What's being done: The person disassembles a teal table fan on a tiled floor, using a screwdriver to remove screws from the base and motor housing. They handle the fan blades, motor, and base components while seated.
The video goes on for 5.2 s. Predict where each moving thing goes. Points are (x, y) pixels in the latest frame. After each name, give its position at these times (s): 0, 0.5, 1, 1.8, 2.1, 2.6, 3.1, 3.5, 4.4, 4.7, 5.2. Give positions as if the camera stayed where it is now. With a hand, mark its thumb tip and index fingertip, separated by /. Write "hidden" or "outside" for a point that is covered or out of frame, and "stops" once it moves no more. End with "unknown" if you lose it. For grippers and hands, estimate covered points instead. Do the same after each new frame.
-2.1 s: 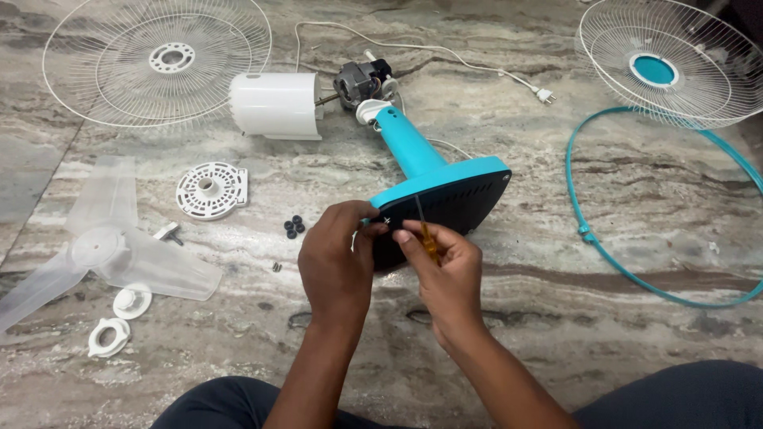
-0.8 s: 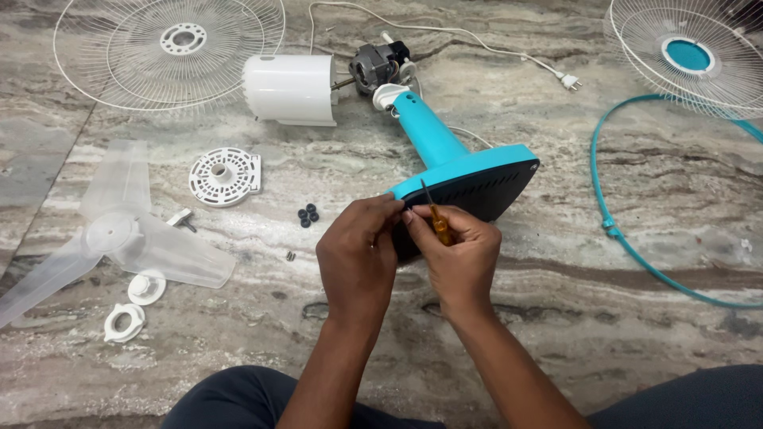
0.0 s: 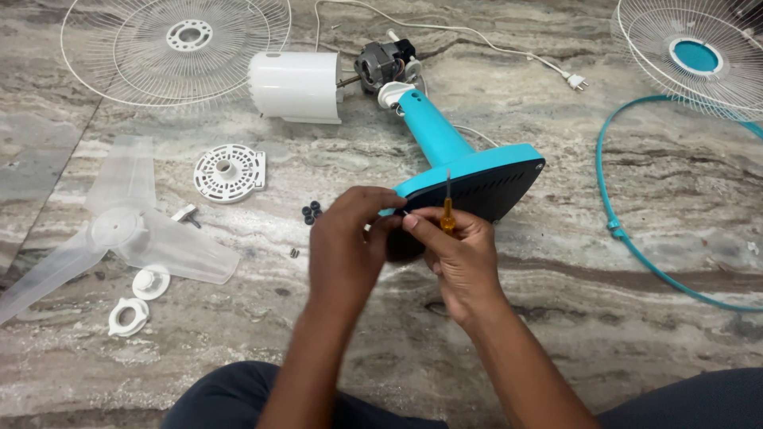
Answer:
yellow-handled screwdriver: (447, 214) (390, 247) (377, 262) (379, 267) (379, 267) (377, 272) (377, 271) (371, 273) (361, 285) (353, 293) (354, 289)
small metal screw: (403, 214) hidden hidden hidden hidden hidden (351, 269) (347, 280) hidden hidden hidden
small metal washer: hidden hidden hidden hidden hidden hidden (347, 270) (333, 277) hidden hidden hidden
left hand: (394, 214)/(399, 195) (360, 284)/(368, 258) (348, 289)/(345, 273) (339, 293)/(339, 280) (341, 288)/(341, 279) (341, 286)/(348, 273) (344, 276)/(347, 267) (324, 284)/(326, 277) (293, 285)/(289, 278) (291, 279)/(287, 272) (301, 287)/(290, 272)
right hand: (411, 221)/(412, 218) (361, 265)/(365, 267) (350, 278)/(351, 281) (347, 287)/(356, 284) (346, 287)/(353, 283) (351, 284)/(350, 280) (347, 278)/(350, 275) (355, 286)/(355, 278) (361, 301)/(362, 289) (355, 300)/(355, 295) (352, 296)/(353, 291)

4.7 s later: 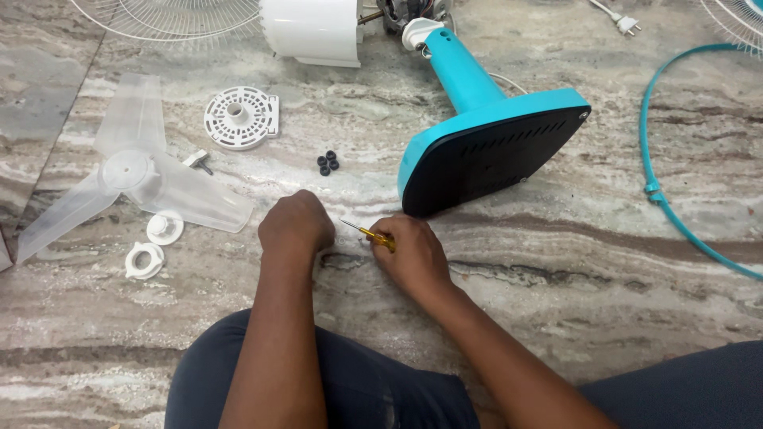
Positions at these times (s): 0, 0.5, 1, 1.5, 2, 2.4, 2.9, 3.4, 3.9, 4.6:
yellow-handled screwdriver: (374, 237) (375, 234) (375, 232) (374, 235) (382, 225) (462, 224) (511, 214) (498, 221) (499, 216) (495, 216)
teal fan stand with base and motor: (484, 111) (484, 111) (484, 111) (484, 111) (484, 111) (484, 111) (464, 109) (475, 99) (444, 116) (444, 116)
left hand: (317, 223)/(313, 218) (326, 232)/(316, 218) (321, 224)/(313, 214) (315, 218)/(308, 211) (352, 198)/(350, 197) (429, 199)/(393, 141) (393, 178)/(377, 142) (452, 162)/(461, 127) (470, 199)/(470, 202) (477, 194)/(486, 197)
right hand: (376, 243)/(376, 239) (373, 240)/(374, 236) (370, 240)/(374, 235) (364, 248)/(371, 233) (374, 236)/(377, 217) (459, 233)/(460, 224) (504, 228)/(518, 221) (491, 234)/(506, 240) (494, 227)/(508, 232) (492, 227)/(505, 229)

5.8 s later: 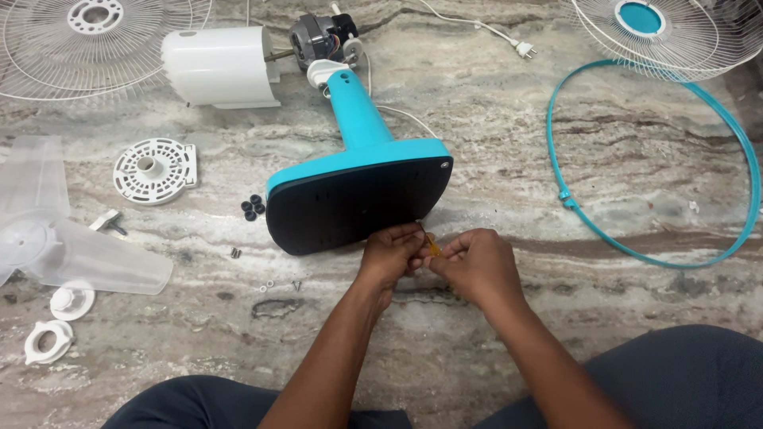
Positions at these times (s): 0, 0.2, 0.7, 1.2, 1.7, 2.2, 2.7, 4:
right hand: (426, 262)/(445, 262) (427, 268)/(447, 261) (433, 269)/(445, 256) (439, 266)/(433, 277) (426, 268)/(433, 276) (420, 271)/(441, 271) (434, 273)/(427, 286) (436, 267)/(432, 271)

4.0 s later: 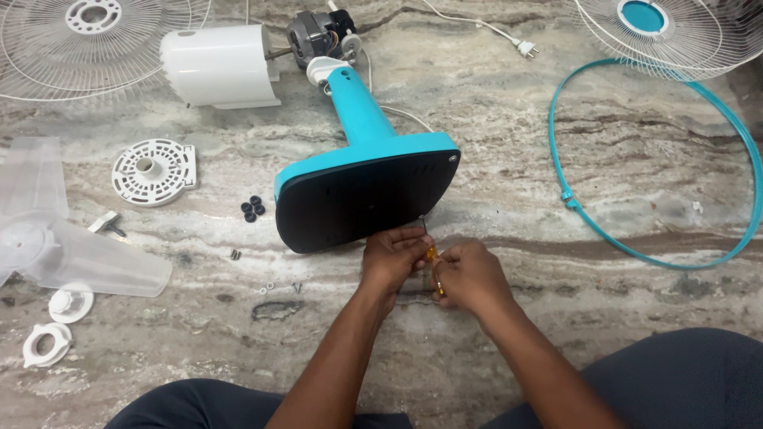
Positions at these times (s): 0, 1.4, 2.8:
right hand: (438, 266)/(433, 271) (436, 264)/(446, 259) (434, 268)/(444, 260)

